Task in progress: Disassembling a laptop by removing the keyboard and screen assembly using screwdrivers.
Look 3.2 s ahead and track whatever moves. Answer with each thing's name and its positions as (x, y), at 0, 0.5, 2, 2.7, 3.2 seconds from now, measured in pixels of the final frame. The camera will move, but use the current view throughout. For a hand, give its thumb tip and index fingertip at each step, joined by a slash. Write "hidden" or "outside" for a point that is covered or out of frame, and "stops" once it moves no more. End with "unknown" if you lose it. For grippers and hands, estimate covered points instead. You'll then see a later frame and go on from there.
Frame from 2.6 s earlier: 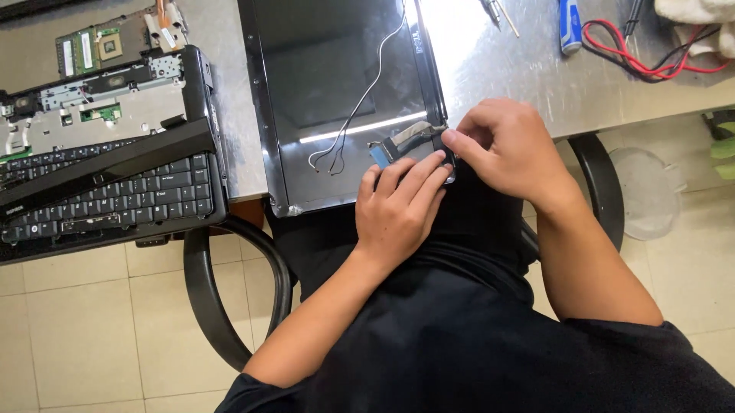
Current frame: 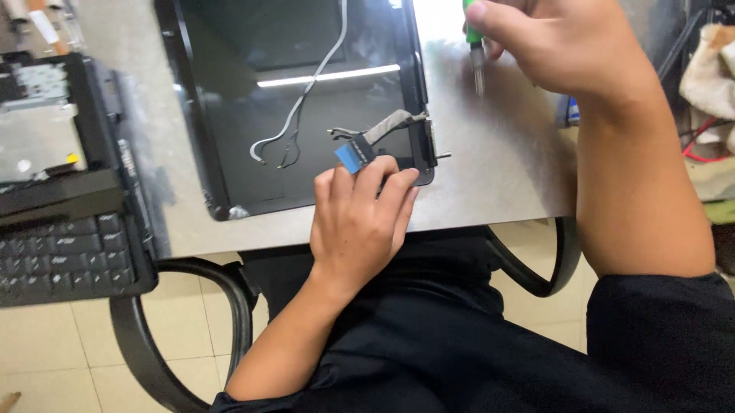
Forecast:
green-handled screwdriver: (474, 32) (440, 91) (434, 220) (429, 187) (431, 167)
black laptop screen assembly with cables: (301, 80) (279, 35) stops
left hand: (410, 184)/(408, 173) (415, 219)/(408, 198) (421, 192)/(438, 205) (439, 190)/(448, 205) (432, 177)/(439, 162)
right hand: (474, 11)/(481, 36) (438, 81)/outside (449, 183)/(434, 165) (462, 123)/(461, 133) (446, 136)/(431, 139)

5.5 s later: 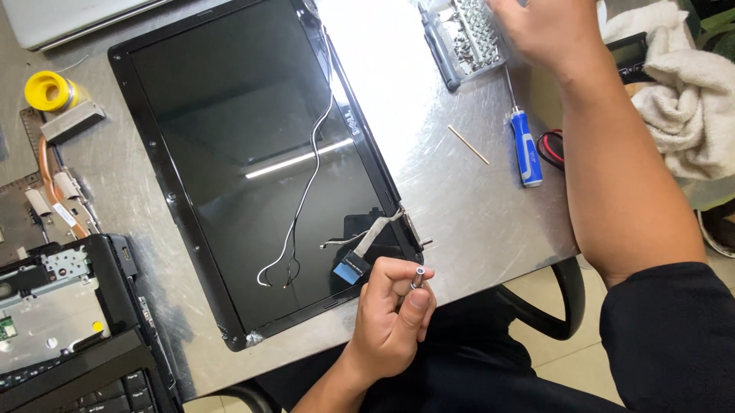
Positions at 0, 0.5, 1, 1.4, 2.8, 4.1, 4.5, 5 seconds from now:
green-handled screwdriver: (415, 285) (418, 280) (419, 279) (418, 282) (406, 277) (406, 282) (446, 253) (427, 179)
left hand: (422, 291)/(424, 279) (424, 289)/(426, 277) (424, 288)/(427, 276) (425, 291)/(426, 279) (411, 290)/(414, 256) (374, 329)/(350, 338) (425, 277)/(413, 270) (414, 265)/(409, 276)

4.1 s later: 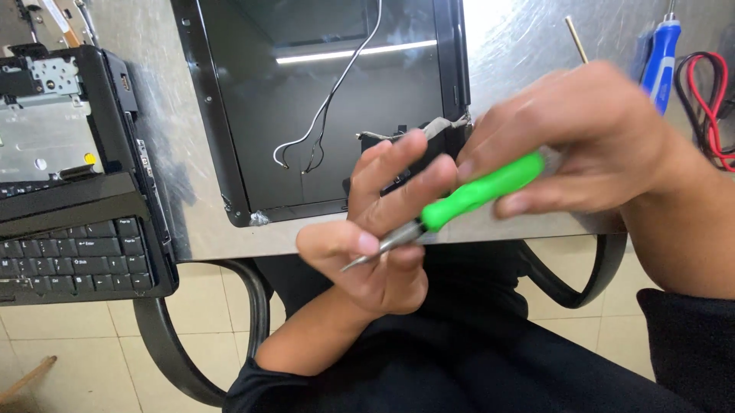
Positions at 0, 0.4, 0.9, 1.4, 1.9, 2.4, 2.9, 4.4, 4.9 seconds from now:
green-handled screwdriver: (459, 203) (517, 183) (518, 79) (483, 119) (493, 115) (542, 28) (485, 182) (676, 34) (599, 102)
blue-handled screwdriver: (660, 63) (660, 63) (660, 63) (660, 63) (660, 63) (660, 63) (660, 63) (660, 63) (701, 79)
left hand: (406, 249)/(368, 251) (471, 207)/(458, 196) (461, 189)/(450, 201) (458, 188)/(440, 211) (452, 188)/(443, 205) (450, 187)/(437, 210) (458, 186)/(445, 200) (469, 199)/(464, 200) (456, 206)/(462, 212)
right hand: (499, 218)/(473, 175) (514, 228)/(512, 158) (469, 112)/(489, 73) (478, 142)/(477, 109) (477, 139)/(480, 109) (518, 58)/(505, 44) (465, 214)/(461, 163) (679, 44)/(732, 60) (640, 104)/(667, 105)

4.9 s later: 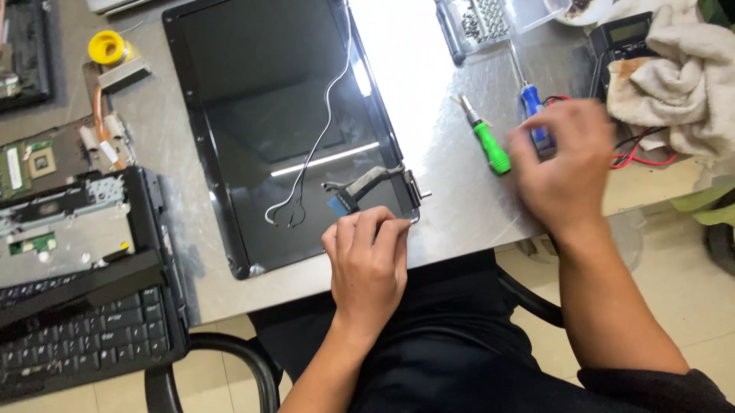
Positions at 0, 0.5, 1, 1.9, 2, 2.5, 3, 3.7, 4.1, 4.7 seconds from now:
blue-handled screwdriver: (534, 112) (592, 99) (548, 120) (439, 172) (440, 176) (441, 194) (438, 200) (429, 204) (434, 210) (443, 203)
left hand: (401, 226)/(405, 227) (402, 230)/(403, 230) (406, 234)/(404, 230) (412, 236)/(408, 226) (413, 237)/(409, 224) (413, 239)/(411, 222) (422, 225)/(427, 204) (423, 225)/(425, 218) (424, 223)/(422, 219) (428, 220)/(425, 217)
right hand: (509, 135)/(522, 132) (587, 108)/(602, 96) unknown

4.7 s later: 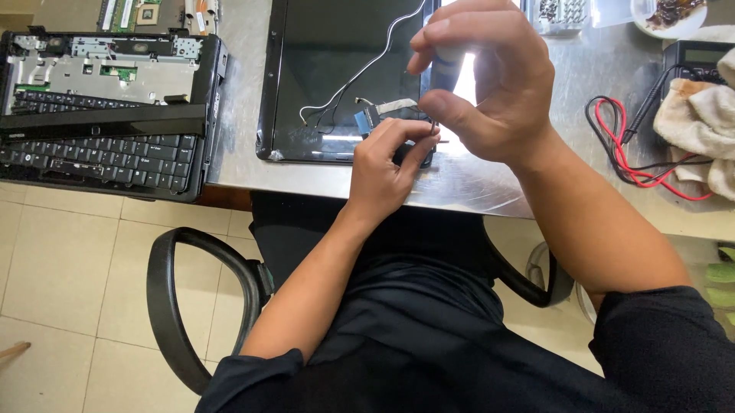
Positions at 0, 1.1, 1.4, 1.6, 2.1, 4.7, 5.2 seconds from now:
blue-handled screwdriver: (443, 71) (425, 75) (432, 70) (437, 72) (421, 72) hidden (562, 24)
left hand: (436, 139)/(434, 135) (439, 138)/(425, 139) (435, 139)/(438, 128) (443, 141)/(428, 143) (440, 139)/(421, 143) (457, 163)/(468, 135) (285, 163)/(243, 131)
right hand: (427, 98)/(437, 39) (421, 77)/(424, 24) (430, 77)/(432, 25) (423, 83)/(428, 27) (419, 84)/(426, 27) unknown

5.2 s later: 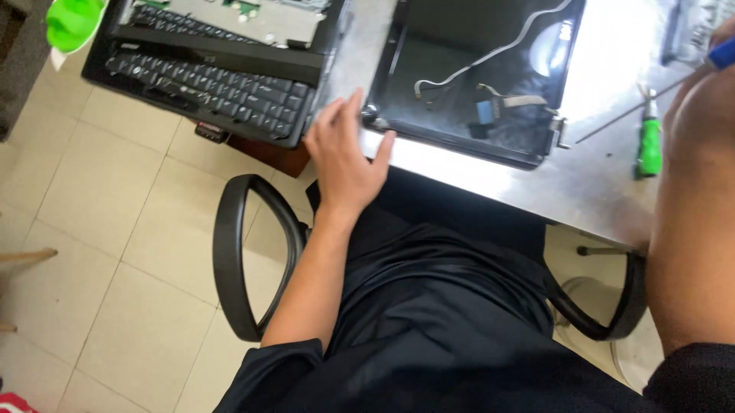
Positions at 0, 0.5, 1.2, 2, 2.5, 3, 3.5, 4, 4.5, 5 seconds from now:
blue-handled screwdriver: (720, 54) (569, 72) (403, 47) (413, 45) (411, 41) (366, 52) (358, 59) (351, 54) (333, 51) (334, 45)
left hand: (391, 133)/(360, 91) (389, 152)/(377, 117) (387, 119)/(399, 106) (386, 115)/(393, 103) (389, 119)/(392, 109) (390, 124)/(378, 122) (384, 118)/(390, 112) (388, 116)/(382, 118) (388, 119)/(375, 118) (388, 118)/(385, 120)
right hand: outside/(732, 51) (612, 71)/(586, 72) (397, 70)/(440, 3) (390, 82)/(411, 50) (393, 78)/(420, 38) (364, 19)/(384, 9) (350, 44)/(377, 10) (346, 30)/outside (340, 19)/(341, 5) (314, 58)/(335, 17)

